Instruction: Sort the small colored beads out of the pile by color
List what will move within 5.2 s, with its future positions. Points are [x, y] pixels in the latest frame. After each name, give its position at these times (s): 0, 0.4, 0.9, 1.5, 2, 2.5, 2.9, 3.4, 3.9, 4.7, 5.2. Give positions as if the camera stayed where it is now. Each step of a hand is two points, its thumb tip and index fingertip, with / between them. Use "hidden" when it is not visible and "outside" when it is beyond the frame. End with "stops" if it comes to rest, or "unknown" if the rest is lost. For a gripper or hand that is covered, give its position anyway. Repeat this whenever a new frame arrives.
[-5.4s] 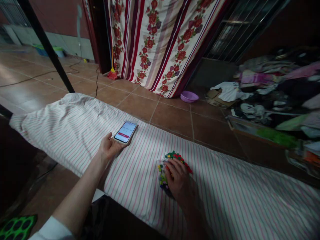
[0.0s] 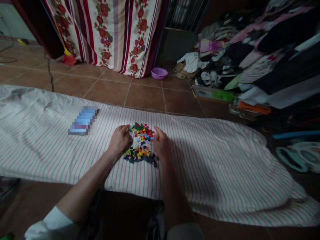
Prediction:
pile of colored beads: [141, 143] [140, 144] [139, 146] [139, 151] [141, 151] [140, 148] [140, 148] [139, 150] [139, 147] [140, 147] [138, 149]
left hand: [127, 132]/[130, 126] [136, 129]/[135, 123] [136, 134]/[136, 122] [131, 144]/[135, 131] [129, 159]/[137, 146] [130, 162]/[129, 144] [132, 156]/[131, 140] [130, 149]/[135, 140] [125, 140]/[128, 131] [133, 137]/[135, 131] [128, 136]/[133, 132]
right hand: [157, 134]/[153, 127] [148, 129]/[146, 123] [143, 130]/[138, 123] [142, 137]/[136, 131] [152, 150]/[150, 143] [151, 160]/[150, 146] [146, 154]/[143, 145] [147, 149]/[139, 142] [157, 145]/[151, 137] [158, 143]/[153, 134] [148, 145]/[141, 134]

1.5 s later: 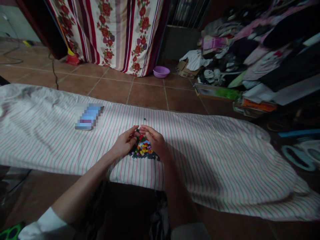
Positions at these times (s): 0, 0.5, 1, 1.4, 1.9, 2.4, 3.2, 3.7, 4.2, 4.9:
left hand: [135, 139]/[138, 127] [133, 152]/[141, 141] [134, 156]/[132, 139] [136, 151]/[135, 135] [134, 143]/[139, 135] [129, 136]/[132, 127] [137, 133]/[138, 127] [132, 132]/[136, 128] [141, 128]/[143, 123] [145, 138]/[145, 133]
right hand: [145, 132]/[139, 126] [155, 144]/[153, 138] [154, 155]/[153, 141] [149, 149]/[146, 140] [150, 143]/[142, 137] [160, 140]/[154, 133] [161, 138]/[156, 130] [151, 140]/[144, 130] [152, 141]/[149, 127] [154, 139]/[150, 132]

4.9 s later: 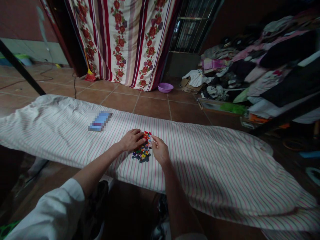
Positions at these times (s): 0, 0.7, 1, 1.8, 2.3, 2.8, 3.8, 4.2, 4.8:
left hand: [145, 141]/[145, 137] [141, 161]/[138, 143] [140, 155]/[139, 143] [134, 143]/[137, 138] [127, 141]/[131, 134] [131, 142]/[134, 133] [135, 154]/[136, 142] [136, 144]/[138, 139] [129, 139]/[132, 132]
right hand: [153, 142]/[150, 136] [152, 150]/[150, 145] [151, 147]/[147, 144] [147, 145]/[140, 140] [154, 144]/[150, 136] [145, 142]/[141, 133] [145, 152]/[142, 145] [144, 144]/[139, 139] [150, 140]/[147, 132]

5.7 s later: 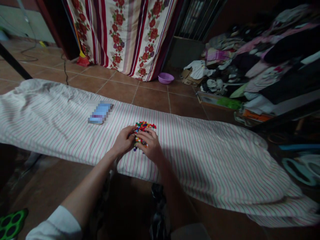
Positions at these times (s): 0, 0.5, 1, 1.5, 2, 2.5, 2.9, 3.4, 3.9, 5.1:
left hand: [133, 135]/[137, 127] [136, 142]/[138, 133] [143, 136]/[144, 134] [137, 133]/[137, 127] [138, 135]/[139, 131] [143, 155]/[145, 141] [149, 154]/[152, 143] [151, 159]/[155, 147] [148, 156]/[151, 145] [141, 146]/[143, 135]
right hand: [137, 143]/[135, 136] [147, 143]/[144, 137] [152, 131]/[151, 126] [143, 134]/[140, 129] [151, 141]/[145, 136] [159, 143]/[155, 137] [159, 143]/[154, 137] [158, 144]/[154, 140] [159, 142]/[154, 140] [155, 142]/[150, 139]

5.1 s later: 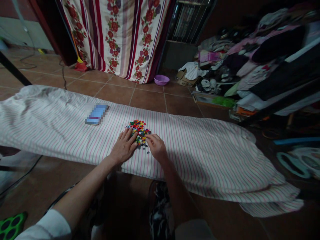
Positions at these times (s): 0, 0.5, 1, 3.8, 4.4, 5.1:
left hand: [135, 144]/[137, 133] [135, 143]/[140, 132] [119, 141]/[116, 134] [116, 147]/[121, 146] [120, 188]/[129, 179] [123, 133]/[124, 128]
right hand: [148, 139]/[144, 137] [151, 137]/[147, 134] [154, 136]/[151, 134] unknown

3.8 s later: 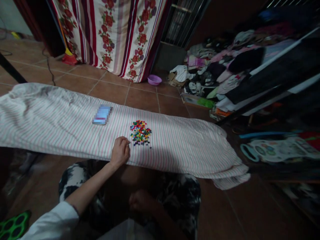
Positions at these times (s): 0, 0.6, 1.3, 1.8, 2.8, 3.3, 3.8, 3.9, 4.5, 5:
small red bead: hidden hidden hidden [146, 123] [164, 121] [158, 120] stops
left hand: [127, 145]/[130, 143] [142, 174]/[144, 168] [130, 133]/[130, 128] [127, 132]/[127, 130] stops

